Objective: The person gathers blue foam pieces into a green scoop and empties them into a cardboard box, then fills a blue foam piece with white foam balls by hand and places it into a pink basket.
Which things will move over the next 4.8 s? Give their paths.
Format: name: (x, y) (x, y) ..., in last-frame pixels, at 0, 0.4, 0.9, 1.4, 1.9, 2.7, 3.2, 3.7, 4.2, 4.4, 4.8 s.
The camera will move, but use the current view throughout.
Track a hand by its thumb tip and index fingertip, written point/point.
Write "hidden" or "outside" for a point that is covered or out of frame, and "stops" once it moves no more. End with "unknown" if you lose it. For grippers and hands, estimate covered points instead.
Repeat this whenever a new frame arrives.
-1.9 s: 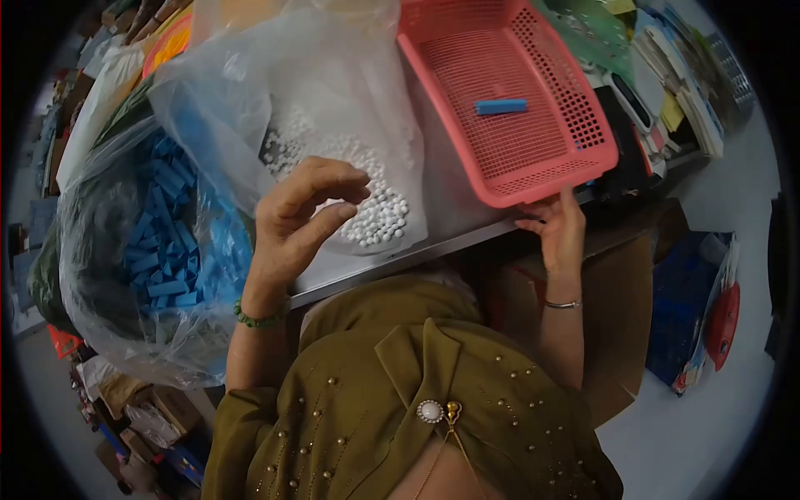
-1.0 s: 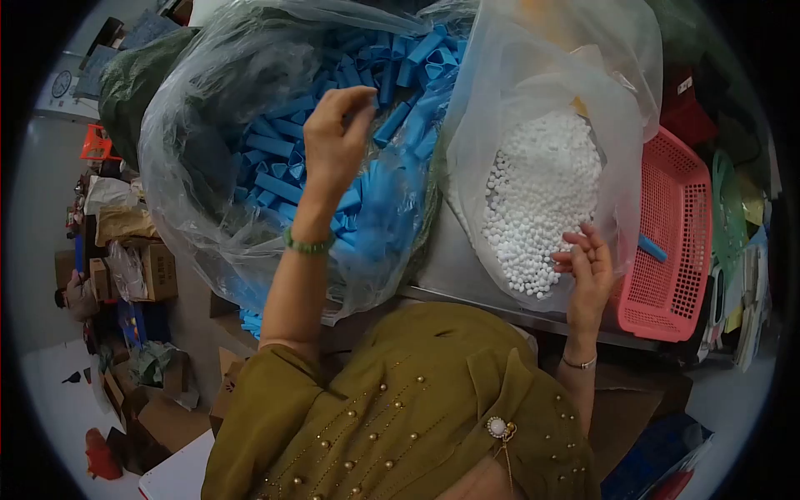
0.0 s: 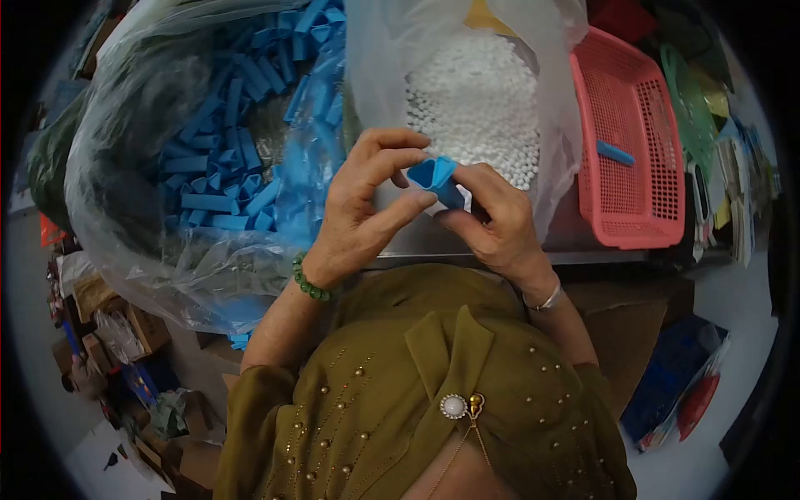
blue triangular tube with lid: (438, 180) (533, 173) (502, 179) (477, 164) (481, 157) (500, 169) (490, 180) (489, 181) (666, 190) (629, 182) (629, 182)
handful of white balls: hidden hidden hidden (479, 120) (482, 114) (505, 159) hidden hidden hidden hidden hidden
left hand: (424, 196)/(428, 157) (494, 220)/(515, 188) (467, 141)/(457, 136) (461, 80)/(488, 94) (467, 81)/(494, 90) (501, 166)/(515, 141) (507, 191)/(520, 164) (504, 199)/(519, 167) (280, 97)/(275, 84) (287, 113)/(277, 103) (439, 201)/(434, 185)
right hand: (452, 210)/(451, 171) (520, 189)/(534, 173) (507, 192)/(516, 176) (484, 177)/(493, 161) (482, 167)/(494, 154) (501, 177)/(502, 152) (522, 168)/(489, 155) (521, 169)/(488, 157) (696, 215)/(684, 184) (663, 203)/(655, 182) (478, 207)/(465, 175)

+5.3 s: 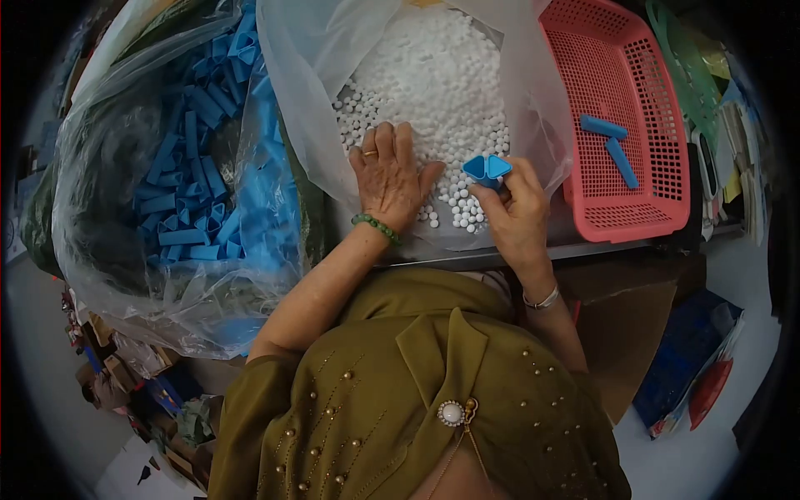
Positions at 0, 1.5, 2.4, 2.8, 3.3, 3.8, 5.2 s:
blue triangular tube with lid: (482, 172) (458, 151) (463, 164) (457, 159) (465, 166) (450, 167) (624, 119)
handful of white balls: hidden (425, 114) (422, 116) (445, 151) (459, 164) (444, 168) hidden
left hand: (433, 164)/(407, 126) (401, 80)/(438, 80) (404, 88)/(439, 83) (432, 98)/(463, 98) (418, 107)/(454, 98) (452, 190)/(465, 151) (189, 144)/(178, 129)
right hand: (473, 188)/(486, 170) (453, 168)/(461, 151) (452, 176)/(461, 155) (454, 178)/(464, 157) (453, 177)/(463, 155) (447, 192)/(447, 169) (657, 169)/(661, 150)

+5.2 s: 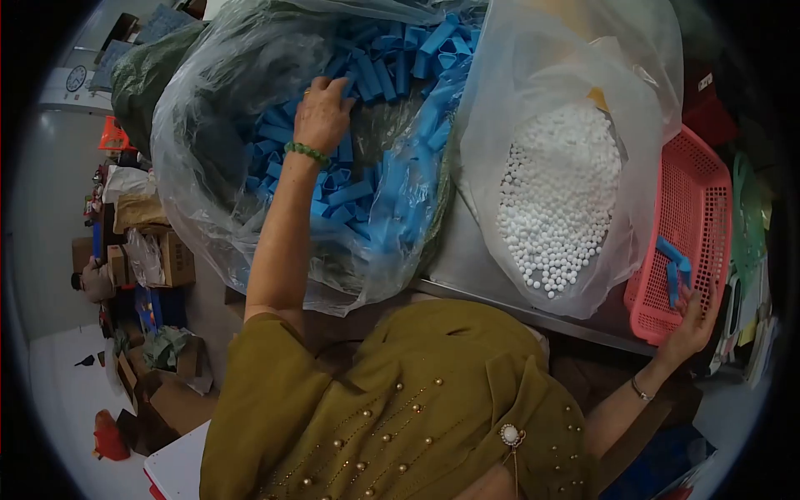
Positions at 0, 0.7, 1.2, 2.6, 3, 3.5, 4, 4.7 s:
blue triangular tube with lid: hidden hidden (506, 205) (561, 246) (546, 226) (552, 228) (560, 238) (563, 253)
handful of white balls: hidden hidden hidden (539, 190) (560, 195) (564, 187) (567, 232) (577, 252)
left hand: (349, 100)/(343, 81) (387, 153)/(379, 143) (478, 218)/(496, 197) (547, 160)/(542, 186) (552, 144)/(575, 168) (561, 146)/(579, 157) (555, 192)/(563, 179) (572, 264)/(591, 241)
right hand: (700, 295)/(707, 281) (612, 286)/(614, 260) (551, 260)/(558, 232) (565, 260)/(576, 247) (551, 237)/(564, 228) (553, 236)/(567, 222) (578, 249)/(584, 229) (603, 256)/(581, 232)

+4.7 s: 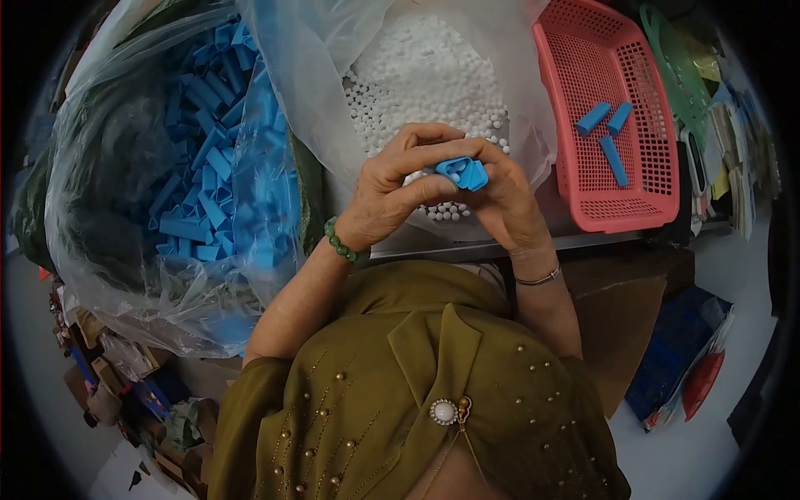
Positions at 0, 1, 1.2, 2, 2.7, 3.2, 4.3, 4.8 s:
blue triangular tube with lid: (460, 174) (486, 174) (641, 165) (592, 189) stops
blue triangular tube with lid: hidden hidden hidden (406, 169) (461, 163) (438, 185) (427, 144) (435, 132)
handful of white balls: hidden hidden hidden hidden hidden (389, 111) (393, 113) (394, 94)
left hand: (454, 188)/(468, 152) (469, 201)/(478, 146) (223, 134)/(217, 108) (420, 192)/(401, 150) (424, 155)/(400, 115) (410, 106)/(398, 115) (372, 68)/(394, 73) (368, 54)/(398, 56)
right hand: (490, 163)/(452, 146) (514, 164)/(474, 147) (683, 204)/(656, 159) (416, 206)/(422, 152) (449, 166)/(483, 139) (463, 168)/(477, 141) (429, 162)/(436, 137) (436, 156)/(437, 123)

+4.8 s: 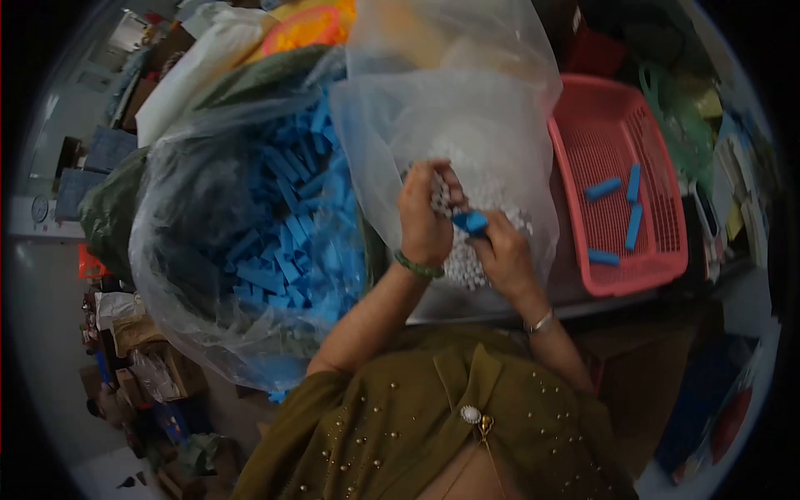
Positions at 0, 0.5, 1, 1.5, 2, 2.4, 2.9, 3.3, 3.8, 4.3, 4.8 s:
blue triangular tube with lid: (471, 222) (476, 226) (483, 230) (479, 230) (482, 237) (481, 246) (495, 248) (645, 229) (608, 223) stops
blue triangular tube with lid: hidden hidden hidden hidden hidden hidden hidden hidden hidden (486, 259) (512, 247)
handful of white balls: (441, 195) (457, 204) (451, 198) (471, 228) (467, 236) (468, 243) hidden hidden hidden hidden hidden
left hand: (423, 164)/(444, 165) (433, 164)/(457, 167) (425, 167)/(453, 168) (473, 242)/(476, 206) (460, 248)/(460, 211) (469, 260)/(479, 231) (487, 267)/(496, 238) (284, 225)/(271, 209) (274, 250)/(259, 236) (455, 273)/(462, 260) (479, 249)/(469, 224)
right hand: (473, 240)/(473, 215) (476, 240)/(478, 222) (478, 244)/(477, 221) (481, 244)/(480, 220) (481, 247)/(476, 226) (501, 237)/(471, 234) (492, 243)/(477, 240) (670, 244)/(644, 219) (538, 262)/(523, 245) (488, 267)/(478, 247) (506, 253)/(509, 240)

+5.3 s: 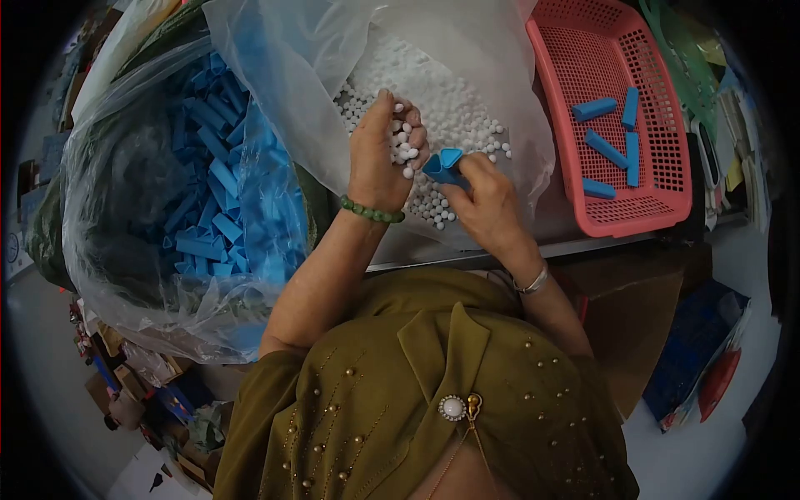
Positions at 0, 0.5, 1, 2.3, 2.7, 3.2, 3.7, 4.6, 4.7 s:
blue triangular tube with lid: (445, 170) (441, 158) (450, 160) (458, 162) (456, 174) (480, 195) (607, 177) stops
handful of white balls: (402, 140) (399, 132) (397, 125) (425, 174) (427, 183) hidden hidden hidden hidden
left hand: (385, 93)/(407, 110) (375, 85)/(405, 85) (377, 86)/(400, 83) (411, 193)/(413, 155) (424, 202)/(431, 166) (420, 219)/(428, 171) (225, 176)/(199, 173) (440, 182)/(425, 152) (439, 181)/(427, 157)
right hand: (448, 185)/(454, 167) (442, 175)/(450, 161) (445, 178)/(452, 157) (441, 189)/(435, 160) (463, 173)/(424, 172) (487, 194)/(450, 187) (652, 179)/(630, 158) (480, 185)/(486, 170) (479, 184)/(485, 169)

